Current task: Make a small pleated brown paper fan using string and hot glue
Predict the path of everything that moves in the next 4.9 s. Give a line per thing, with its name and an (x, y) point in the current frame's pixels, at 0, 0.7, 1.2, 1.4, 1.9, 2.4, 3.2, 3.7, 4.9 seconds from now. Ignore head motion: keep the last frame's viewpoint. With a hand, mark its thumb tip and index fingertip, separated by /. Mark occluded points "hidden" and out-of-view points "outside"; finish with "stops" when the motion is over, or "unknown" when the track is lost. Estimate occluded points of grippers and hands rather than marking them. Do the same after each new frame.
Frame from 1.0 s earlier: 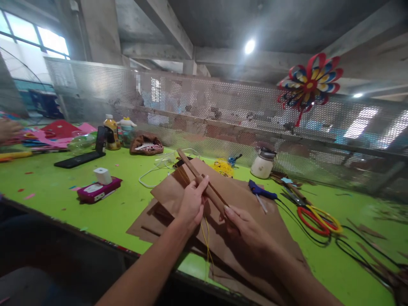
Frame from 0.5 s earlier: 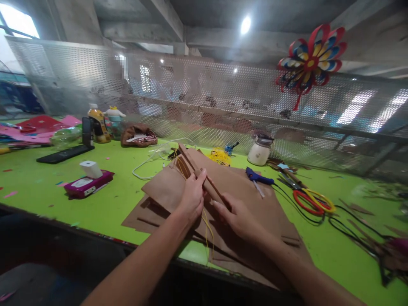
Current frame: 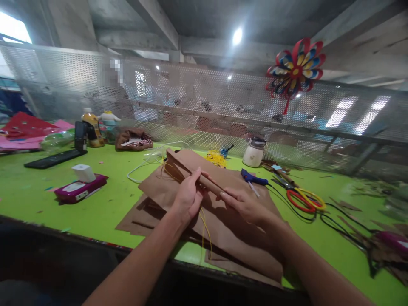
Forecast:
pleated brown paper fan with yellow string: (194, 175) (205, 177) (210, 181) (211, 182) (217, 181) (210, 174) (212, 174) (210, 175) (225, 175)
left hand: (202, 170)/(205, 175) (214, 175)/(219, 180) (221, 182)/(220, 180) (223, 184)/(222, 183) (225, 184)/(226, 183) (213, 174)/(210, 173) (215, 175)/(211, 172) (216, 176)/(214, 173) (232, 196)/(229, 187)
right hand: (221, 195)/(218, 204) (224, 196)/(221, 204) (237, 197)/(239, 205) (242, 198)/(238, 201) (247, 196)/(240, 197) (258, 163)/(255, 171) (229, 196)/(226, 200) (235, 179)/(229, 186) (244, 170)/(241, 175)

